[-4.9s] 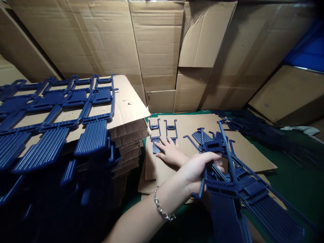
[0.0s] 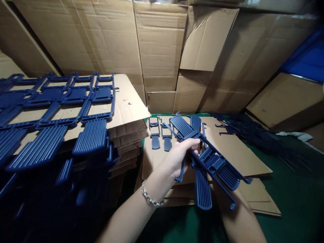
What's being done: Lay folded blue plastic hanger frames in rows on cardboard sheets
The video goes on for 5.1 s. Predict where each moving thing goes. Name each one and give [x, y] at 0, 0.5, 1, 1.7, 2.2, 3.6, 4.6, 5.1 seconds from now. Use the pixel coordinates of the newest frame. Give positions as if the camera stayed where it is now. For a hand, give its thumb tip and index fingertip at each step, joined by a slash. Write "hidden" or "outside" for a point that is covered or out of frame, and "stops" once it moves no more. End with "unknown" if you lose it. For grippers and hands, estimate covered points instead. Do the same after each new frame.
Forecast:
bunch of blue plastic hanger frames: [202, 154] [203, 155] [190, 145] [198, 163] [194, 164] [234, 186] [205, 152] [185, 148]
blue plastic hanger frame: hidden hidden hidden [205, 156] [201, 156] [211, 128] [197, 131] [191, 133]
left hand: [201, 141]/[195, 148] [199, 142]/[196, 138] [192, 133]/[185, 141] [207, 142]/[199, 147] [193, 130]/[199, 142] [230, 214]/[222, 188] [204, 168]/[199, 157] [194, 145]/[188, 139]

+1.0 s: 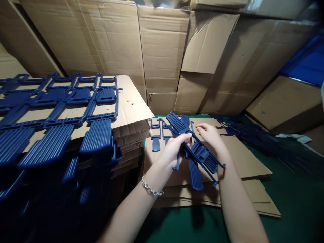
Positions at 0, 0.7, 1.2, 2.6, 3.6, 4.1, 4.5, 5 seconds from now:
bunch of blue plastic hanger frames: [191, 145] [200, 163] [195, 164] [234, 186] [206, 152] [187, 148] [187, 141] [187, 134]
blue plastic hanger frame: hidden [207, 155] [203, 156] [212, 129] [198, 132] [192, 134] stops
blue plastic hanger frame: hidden hidden hidden hidden hidden hidden [189, 152] [219, 133]
left hand: [193, 134]/[186, 141] [209, 143]/[201, 148] [195, 131]/[200, 143] [231, 213]/[223, 187] [205, 168]/[200, 157] [196, 145]/[190, 140] unknown
right hand: [199, 125]/[197, 128] [201, 124]/[201, 128] [204, 120]/[204, 125] [225, 126]/[232, 125] unknown

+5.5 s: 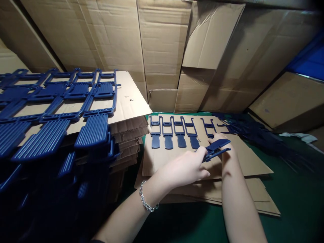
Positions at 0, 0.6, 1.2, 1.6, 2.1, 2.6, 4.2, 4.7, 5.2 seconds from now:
bunch of blue plastic hanger frames: [210, 154] [207, 152] [201, 148] [197, 141] [188, 140] [181, 136] [186, 143] [204, 158] [219, 174]
blue plastic hanger frame: [211, 133] [204, 128] stops
blue plastic hanger frame: hidden hidden hidden [246, 109] [241, 111] [246, 115] [241, 138] [230, 136] [221, 134]
blue plastic hanger frame: hidden hidden hidden hidden hidden hidden [186, 133] [208, 153] [220, 174]
pile of blue plastic hanger frames: [248, 129] [248, 129] [242, 121] [248, 120] [255, 127] stops
left hand: [210, 173]/[206, 162] [206, 173]/[203, 162] [202, 168]/[197, 160] [203, 154]/[196, 149] [193, 141]/[191, 136] [188, 133]/[186, 129] [196, 137]/[188, 154] [218, 162]/[210, 165] [236, 193]/[227, 193]
right hand: [207, 139]/[209, 137] [216, 132]/[216, 130] [237, 127]/[232, 126] [253, 120]/[250, 114] [250, 123]/[244, 117] [245, 122]/[245, 116] [227, 129]/[247, 121] unknown

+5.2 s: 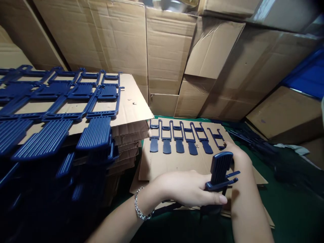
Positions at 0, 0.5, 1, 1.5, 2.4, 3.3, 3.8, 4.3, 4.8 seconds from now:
bunch of blue plastic hanger frames: [217, 182] [216, 185] [199, 198] [189, 195] [187, 194] [192, 165] [191, 148] [212, 144] [256, 180]
blue plastic hanger frame: [218, 182] [218, 183] [216, 181] [223, 154] [226, 138] stops
blue plastic hanger frame: hidden hidden hidden hidden hidden [186, 175] [186, 168] [167, 169] [155, 169]
left hand: [234, 202]/[224, 202] [233, 201]/[217, 208] [230, 193]/[216, 208] [223, 178]/[221, 184] [222, 198]/[218, 183] [197, 143]/[202, 135] [194, 138]/[195, 123] [207, 168]/[227, 147] [226, 195]/[276, 192]
right hand: [221, 153]/[221, 143] [215, 143]/[217, 135] [220, 168]/[207, 164] unknown

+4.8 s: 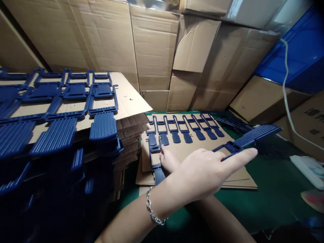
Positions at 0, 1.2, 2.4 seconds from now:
bunch of blue plastic hanger frames: [238, 145] [249, 149] [226, 139]
left hand: [219, 162]/[252, 150] [231, 171]/[265, 158] [211, 155]/[220, 134]
right hand: [160, 154]/[162, 145] [151, 138]/[155, 133] [159, 152]/[158, 155]

